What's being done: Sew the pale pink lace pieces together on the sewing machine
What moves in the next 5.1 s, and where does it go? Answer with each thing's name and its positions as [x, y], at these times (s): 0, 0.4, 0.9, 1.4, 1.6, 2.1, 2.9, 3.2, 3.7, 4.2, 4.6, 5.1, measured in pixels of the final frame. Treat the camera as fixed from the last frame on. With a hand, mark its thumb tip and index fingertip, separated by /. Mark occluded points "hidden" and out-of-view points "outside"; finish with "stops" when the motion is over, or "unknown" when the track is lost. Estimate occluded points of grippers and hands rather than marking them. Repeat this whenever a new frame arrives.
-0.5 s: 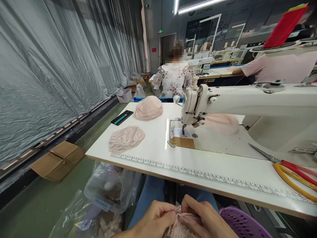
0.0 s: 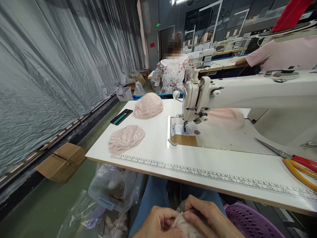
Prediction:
pale pink lace piece with sheer mesh lining: [184, 226] [180, 226] [178, 228] [182, 237] [180, 237] outside outside outside [184, 237] [177, 223] [175, 221] [182, 223]
left hand: [187, 234]/[188, 235] [176, 225]/[176, 231] [173, 223]/[171, 230] outside/[174, 236] [180, 236]/[173, 237] [183, 231]/[178, 234] [179, 237]/outside [177, 236]/outside [173, 229]/[171, 236] [156, 217]/[155, 234] [154, 216]/[151, 231] [158, 223]/outside

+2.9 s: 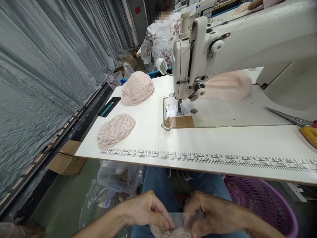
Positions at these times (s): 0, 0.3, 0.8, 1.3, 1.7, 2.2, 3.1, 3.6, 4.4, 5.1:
pale pink lace piece with sheer mesh lining: [176, 229] [179, 228] [181, 225] [174, 211] [173, 208] [180, 210] [171, 226] [173, 224] [174, 220] [172, 219]
left hand: [175, 230]/[176, 226] [173, 228]/[173, 225] [168, 222]/[169, 222] [151, 209]/[154, 221] [149, 208]/[150, 218] [154, 215]/[151, 236] [170, 223]/[170, 221] [168, 220]/[170, 221] outside/[165, 225] [171, 229]/[170, 216]
right hand: outside [184, 231]/[190, 237] [189, 220]/[193, 230] outside/[187, 206] [193, 208]/[187, 210] [191, 198]/[192, 212] [183, 236]/[183, 229] [177, 227]/[187, 236] [184, 226]/[197, 237] [179, 228]/[187, 235]

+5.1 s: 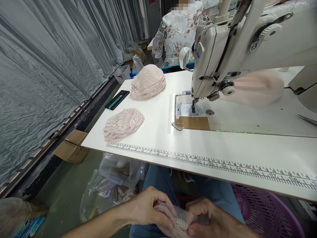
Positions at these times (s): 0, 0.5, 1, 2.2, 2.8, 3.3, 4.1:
pale pink lace piece with sheer mesh lining: [178, 223] [180, 217] [182, 219] [183, 223] [180, 222] [179, 224] [181, 230]
left hand: [179, 235]/[175, 219] [174, 223]/[172, 209] [177, 214]/[177, 210] [177, 224]/[179, 220] [174, 233]/[179, 215] outside/[181, 225] [168, 233]/[171, 226]
right hand: [187, 235]/outside [192, 229]/[201, 235] [193, 229]/[201, 232] [188, 227]/[197, 232] [190, 230]/[198, 230] [187, 231]/[192, 233] [188, 230]/[190, 237]

